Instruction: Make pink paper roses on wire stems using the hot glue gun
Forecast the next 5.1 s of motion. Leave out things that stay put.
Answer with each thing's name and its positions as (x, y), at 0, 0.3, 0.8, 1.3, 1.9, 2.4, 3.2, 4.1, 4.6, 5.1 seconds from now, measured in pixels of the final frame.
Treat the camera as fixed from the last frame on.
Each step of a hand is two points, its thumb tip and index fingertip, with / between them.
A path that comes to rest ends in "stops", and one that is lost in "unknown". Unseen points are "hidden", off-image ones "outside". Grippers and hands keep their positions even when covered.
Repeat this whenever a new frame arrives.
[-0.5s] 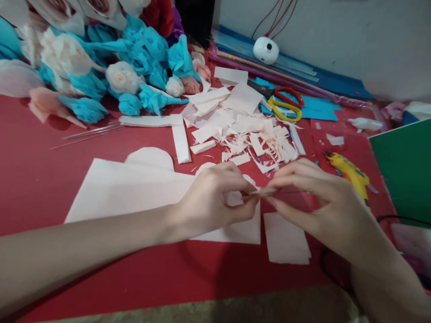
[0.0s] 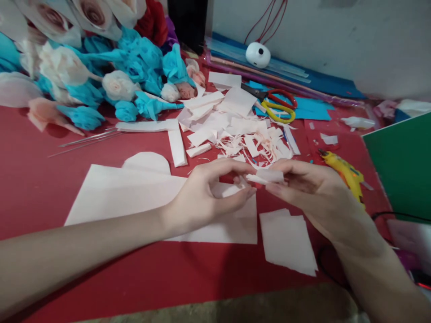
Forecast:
pink paper rosebud on wire stem: (265, 178) (258, 181) (257, 180) (256, 178) (255, 176) (252, 172) (280, 192) (285, 204) stops
left hand: (252, 189)/(257, 174) (252, 190)/(257, 184) (251, 187)/(255, 188) (254, 188)/(256, 189) (256, 190)/(257, 190) (251, 182)/(254, 176) (275, 204)/(277, 211) (308, 232)/(293, 234) (292, 224)/(295, 229) (310, 232)/(308, 236)
right hand: (267, 185)/(264, 178) (258, 190)/(255, 184) (260, 192)/(258, 188) (260, 188)/(258, 191) (258, 188)/(260, 191) (257, 186)/(253, 183) (303, 226)/(282, 220) (292, 232)/(273, 233) (286, 226)/(268, 230) (282, 227)/(271, 232)

